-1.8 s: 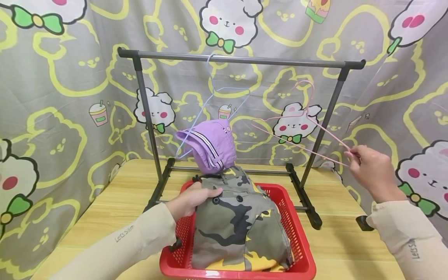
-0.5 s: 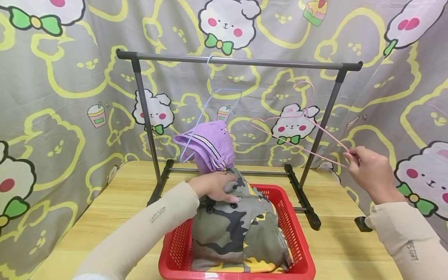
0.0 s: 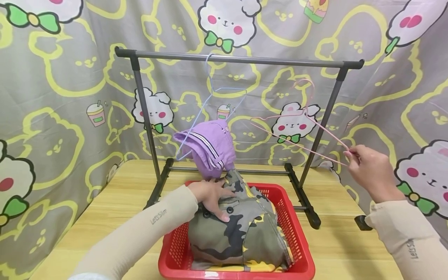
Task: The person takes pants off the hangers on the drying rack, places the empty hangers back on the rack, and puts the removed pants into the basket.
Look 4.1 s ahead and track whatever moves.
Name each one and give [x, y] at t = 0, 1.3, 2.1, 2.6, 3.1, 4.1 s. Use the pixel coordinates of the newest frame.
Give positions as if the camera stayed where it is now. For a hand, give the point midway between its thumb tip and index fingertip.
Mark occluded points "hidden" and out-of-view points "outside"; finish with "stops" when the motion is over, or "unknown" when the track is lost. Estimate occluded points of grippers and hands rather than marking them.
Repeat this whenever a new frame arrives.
pink hanger: [302, 126] [304, 126] [302, 124] [303, 122] [303, 118] [307, 107]
left hand: [233, 208] [229, 218] [214, 196] [199, 182] [184, 171] [153, 133]
right hand: [352, 154] [354, 155] [353, 153] [354, 149] [355, 145] [358, 134]

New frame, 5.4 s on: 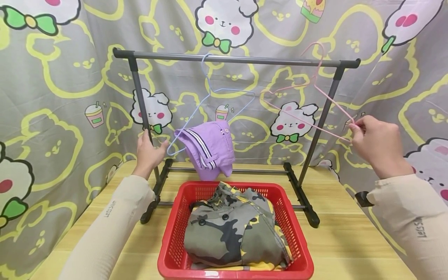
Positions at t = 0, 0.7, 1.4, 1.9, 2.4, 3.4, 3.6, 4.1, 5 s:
pink hanger: [309, 99] [304, 106] [301, 108] [299, 109] [298, 111] stops
right hand: [357, 126] [347, 133] [345, 136] [344, 139] [344, 139] [348, 135] [342, 136] [330, 132] [316, 139]

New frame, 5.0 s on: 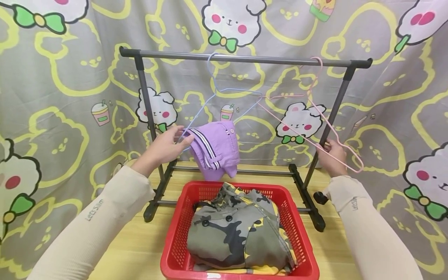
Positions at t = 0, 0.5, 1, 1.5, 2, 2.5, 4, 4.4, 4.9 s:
blue hanger: [217, 104] [217, 105] [216, 105] [214, 105] [214, 105] [215, 105] [215, 98] [216, 96] [218, 95]
purple shorts: [215, 148] [215, 148] [214, 148] [207, 154] [202, 158] [202, 157] [201, 153] stops
left hand: [187, 132] [186, 136] [187, 138] [181, 132] [177, 129] [174, 127] [174, 120] stops

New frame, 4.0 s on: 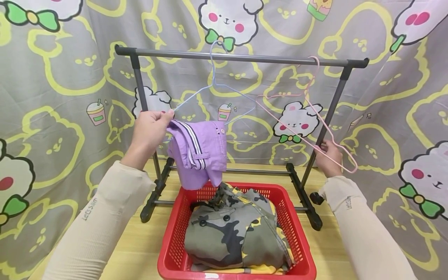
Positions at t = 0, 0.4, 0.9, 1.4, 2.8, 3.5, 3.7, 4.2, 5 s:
blue hanger: [212, 97] [214, 95] [215, 94] [217, 94] [227, 105] [229, 106] [230, 106] [232, 106] [238, 110]
purple shorts: [199, 152] [200, 151] [201, 150] [201, 152] [206, 158] [207, 159] [207, 159] [209, 158] [213, 161]
left hand: [171, 119] [170, 118] [169, 118] [167, 119] [171, 123] [174, 124] [175, 123] [176, 122] [180, 126]
right hand: [321, 142] [321, 143] [321, 143] [320, 144] [326, 149] [305, 156] [299, 156] [288, 159] [267, 159]

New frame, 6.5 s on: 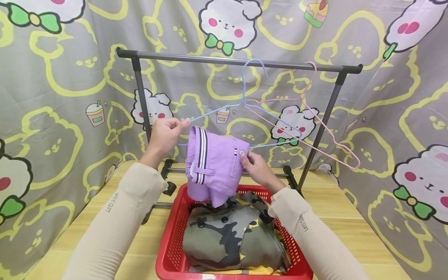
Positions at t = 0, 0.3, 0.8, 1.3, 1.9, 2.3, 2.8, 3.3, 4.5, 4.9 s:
purple shorts: [216, 164] [217, 165] [217, 168] [217, 162] [218, 161] [218, 165] [220, 165] [222, 164] [225, 158] [228, 158]
right hand: [239, 158] [239, 157] [237, 158] [236, 161] [236, 156] [236, 154] [238, 151] [240, 147] [246, 140] [251, 140]

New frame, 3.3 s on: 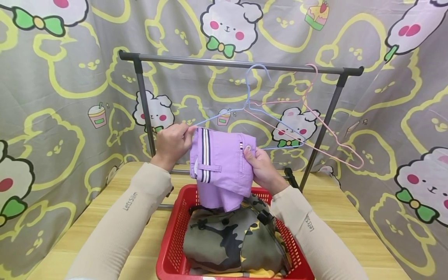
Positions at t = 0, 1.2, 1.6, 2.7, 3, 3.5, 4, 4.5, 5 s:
blue hanger: [247, 119] [240, 118] [237, 116] [234, 110] [233, 110] [231, 110] [228, 112] [225, 114] [223, 114]
purple shorts: [223, 166] [226, 160] [229, 160] [234, 157] [235, 157] [236, 158] [240, 161] [244, 167] [245, 174]
left hand: [189, 131] [186, 133] [184, 133] [185, 131] [184, 132] [181, 132] [181, 133] [178, 134] [176, 133]
right hand: [241, 149] [247, 142] [252, 142] [257, 140] [258, 141] [261, 141] [265, 144] [266, 150] [266, 157]

